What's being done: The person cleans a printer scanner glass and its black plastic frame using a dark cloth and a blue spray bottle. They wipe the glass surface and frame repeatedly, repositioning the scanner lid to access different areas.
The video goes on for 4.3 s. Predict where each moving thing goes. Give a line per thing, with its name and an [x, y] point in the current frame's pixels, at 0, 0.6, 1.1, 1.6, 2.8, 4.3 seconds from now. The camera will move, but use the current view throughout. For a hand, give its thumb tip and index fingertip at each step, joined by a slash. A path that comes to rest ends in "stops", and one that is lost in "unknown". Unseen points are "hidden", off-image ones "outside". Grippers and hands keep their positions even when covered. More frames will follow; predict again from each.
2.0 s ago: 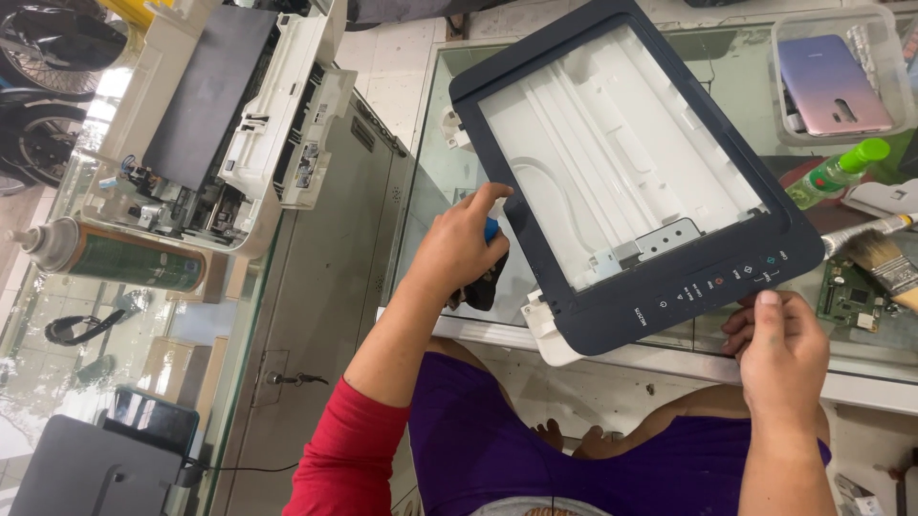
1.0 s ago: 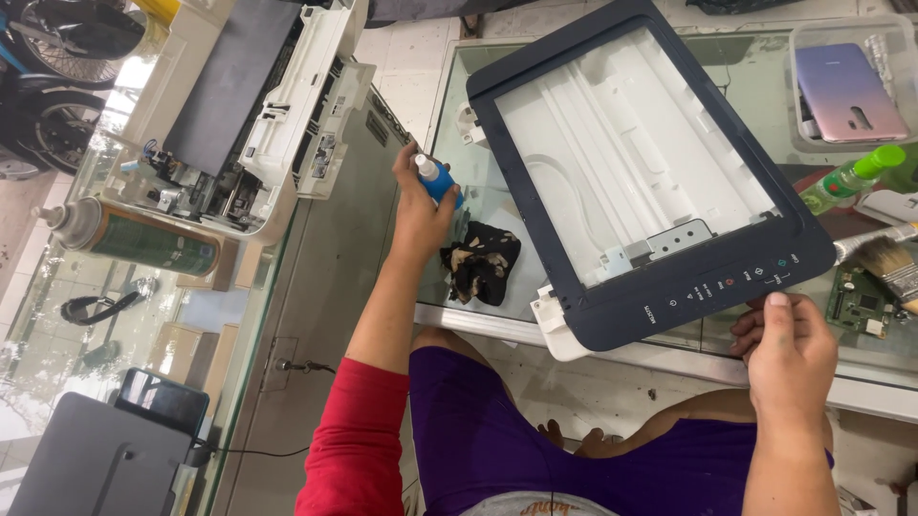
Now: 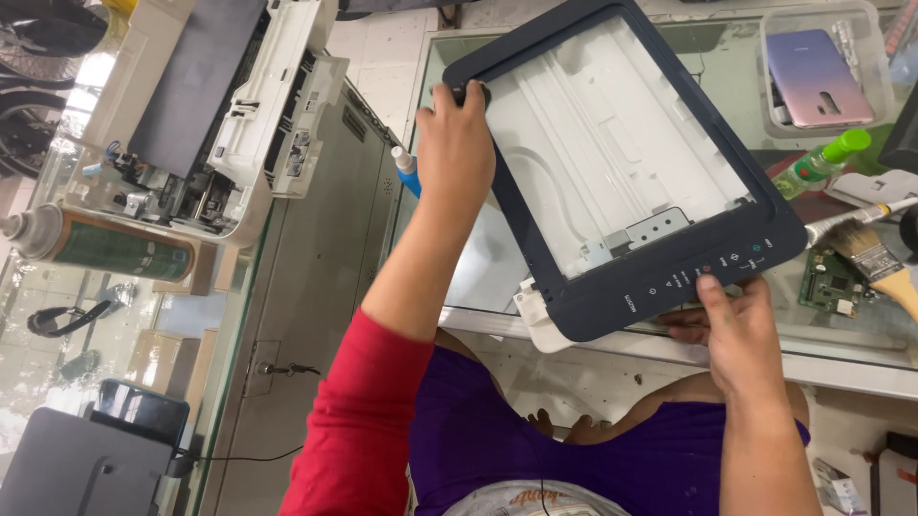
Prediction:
dark patterned cloth: [468, 97] [537, 195] [507, 148] [577, 189] [581, 275] [555, 330]
left hand: [460, 126]/[470, 83] [528, 219]/[549, 204] [494, 163]/[516, 149] [566, 200]/[578, 193] [544, 288]/[583, 297] [544, 348]/[558, 344]

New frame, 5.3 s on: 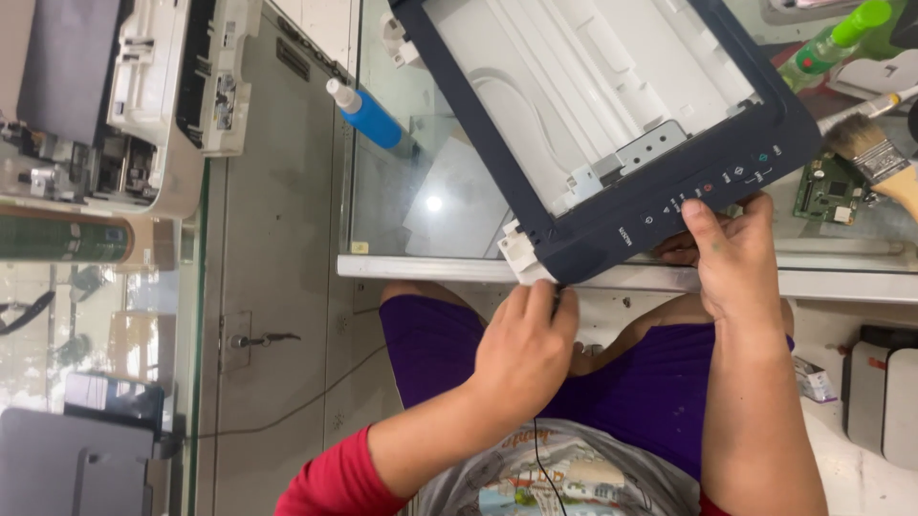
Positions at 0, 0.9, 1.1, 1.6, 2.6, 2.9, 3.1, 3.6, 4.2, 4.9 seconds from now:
dark patterned cloth: hidden [481, 276] [480, 270] [506, 243] [613, 170] [583, 191] [564, 205] [515, 239] [529, 238] [517, 214]
left hand: [550, 310]/[566, 292] [488, 284]/[498, 261] [487, 275]/[497, 256] [479, 253]/[492, 269] [603, 185]/[608, 192] [534, 242]/[538, 246] [577, 252]/[586, 250] [566, 306]/[572, 308] [564, 300]/[574, 308] [514, 235]/[535, 214]

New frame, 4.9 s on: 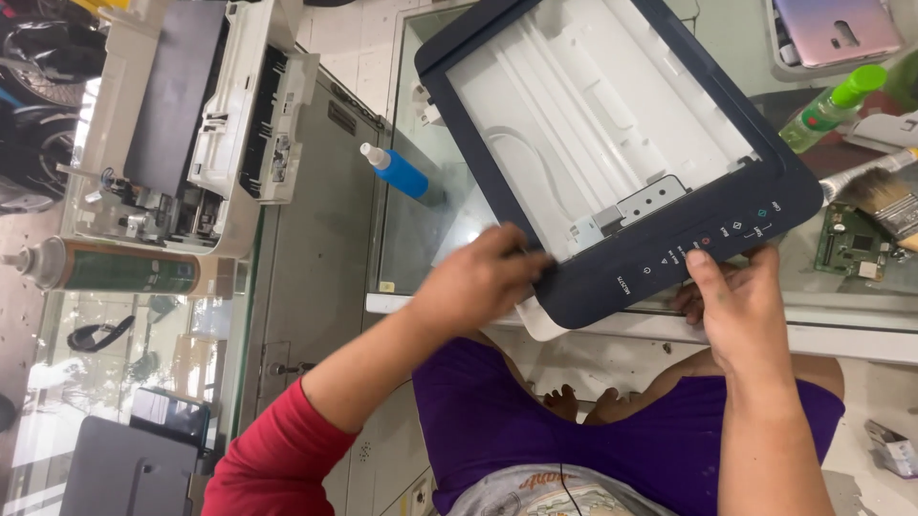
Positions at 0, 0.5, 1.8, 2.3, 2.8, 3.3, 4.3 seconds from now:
dark patterned cloth: [531, 258] [551, 275] hidden [635, 155] [580, 236] [707, 178] [521, 353]
left hand: [528, 278]/[548, 258] [538, 290]/[569, 280] [442, 76]/[460, 67] [661, 162]/[708, 139] [589, 246]/[632, 266] [721, 155]/[746, 127] [506, 349]/[522, 363]

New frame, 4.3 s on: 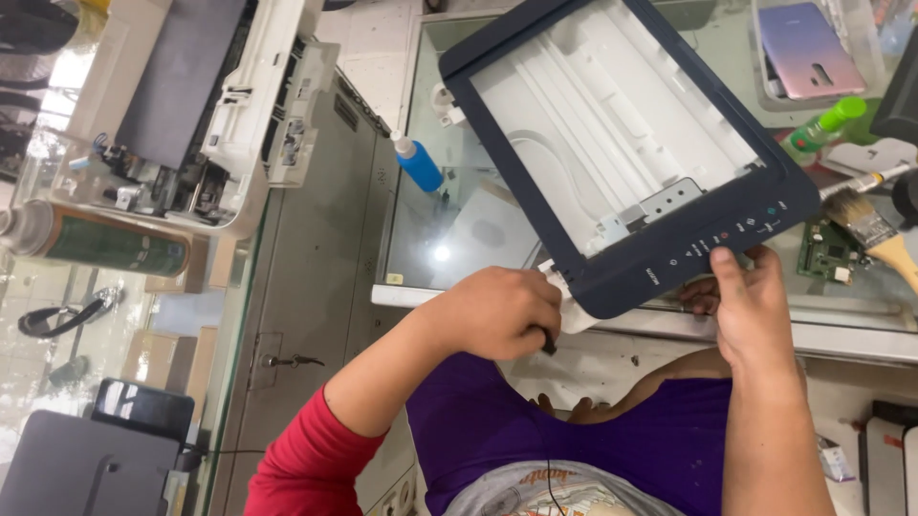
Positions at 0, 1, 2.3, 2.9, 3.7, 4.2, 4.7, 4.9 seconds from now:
scanner unit with black frame and glass: [624, 136] [613, 157] [618, 179] [607, 178] [591, 179] [607, 171] [620, 169] [625, 171]
blue spray bottle: [417, 163] [357, 240] [394, 163] stops
dark patterned cloth: [548, 338] [374, 299] [382, 229] [377, 294] [731, 301] [660, 277] [456, 246] [446, 249]
left hand: [535, 333]/[547, 349] [364, 240]/[361, 245] [411, 164]/[397, 168] [375, 267]/[370, 262] [421, 270]/[387, 240] [440, 276]/[395, 235] [442, 280]/[403, 236] [441, 280]/[404, 236]
right hand: [722, 245]/[733, 243] [693, 269]/[732, 223] [818, 227]/[804, 203] [800, 271]/[780, 261] [719, 307]/[748, 275] [654, 300]/[652, 263] [462, 272]/[449, 251] [464, 265]/[444, 258]

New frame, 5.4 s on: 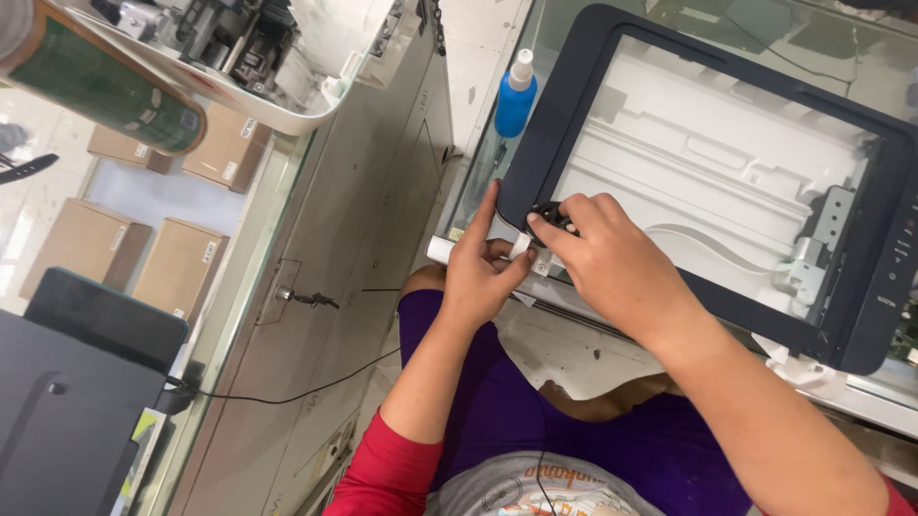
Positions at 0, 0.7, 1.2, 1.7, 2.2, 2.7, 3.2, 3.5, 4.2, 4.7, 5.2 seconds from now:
scanner unit with black frame and glass: [724, 183] [729, 188] [729, 187] [720, 186] [714, 184] [715, 184] [714, 185] [705, 183] [708, 189] stops
dark patterned cloth: [554, 221] [550, 215] [517, 203] [610, 21] [638, 58] [607, 118] [569, 189] [612, 61] [818, 106] [901, 159] [905, 148]
right hand: [568, 247]/[544, 231] [563, 232]/[533, 222] [533, 207]/[509, 204] [631, 41]/[597, 19] [644, 46]/[650, 47] [602, 107]/[592, 92] [581, 200]/[559, 183] [625, 79]/[612, 57] [833, 119]/[810, 107] [902, 167]/[916, 164] [902, 150]/[914, 137]

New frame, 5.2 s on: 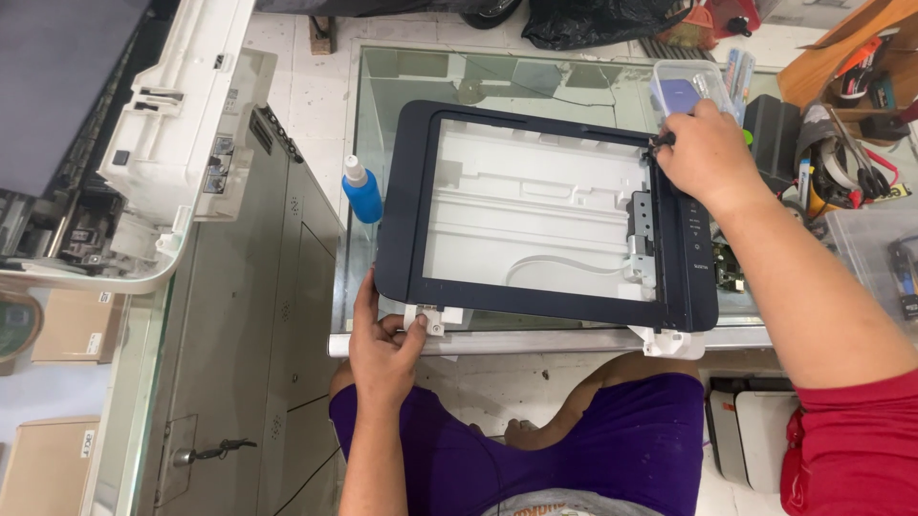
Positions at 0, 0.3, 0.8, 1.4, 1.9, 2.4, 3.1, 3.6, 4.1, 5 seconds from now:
scanner unit with black frame and glass: [549, 215] [548, 214] [548, 212] [544, 211] [547, 207] [548, 205] [543, 216] [544, 213] [544, 213] [572, 222]
dark patterned cloth: [661, 142] [660, 143] [571, 148] [485, 133] [442, 168] [468, 327] [509, 445] [592, 408] [742, 333] [461, 367]
left hand: [420, 318]/[371, 273] [419, 322]/[369, 276] [414, 323]/[367, 275] [415, 320]/[365, 269] [415, 318]/[365, 267] [412, 322]/[360, 272] [415, 319]/[362, 277] [594, 434]/[568, 381] [736, 352]/[747, 335] [467, 365]/[462, 339]
right hand: [659, 145]/[664, 132] [659, 143]/[659, 138] [560, 128]/[562, 121] [467, 109]/[470, 115] [427, 162]/[417, 163] [439, 315]/[423, 320] [515, 428]/[502, 420] [615, 407]/[617, 400] [654, 381]/[648, 358] [688, 349]/[681, 342]

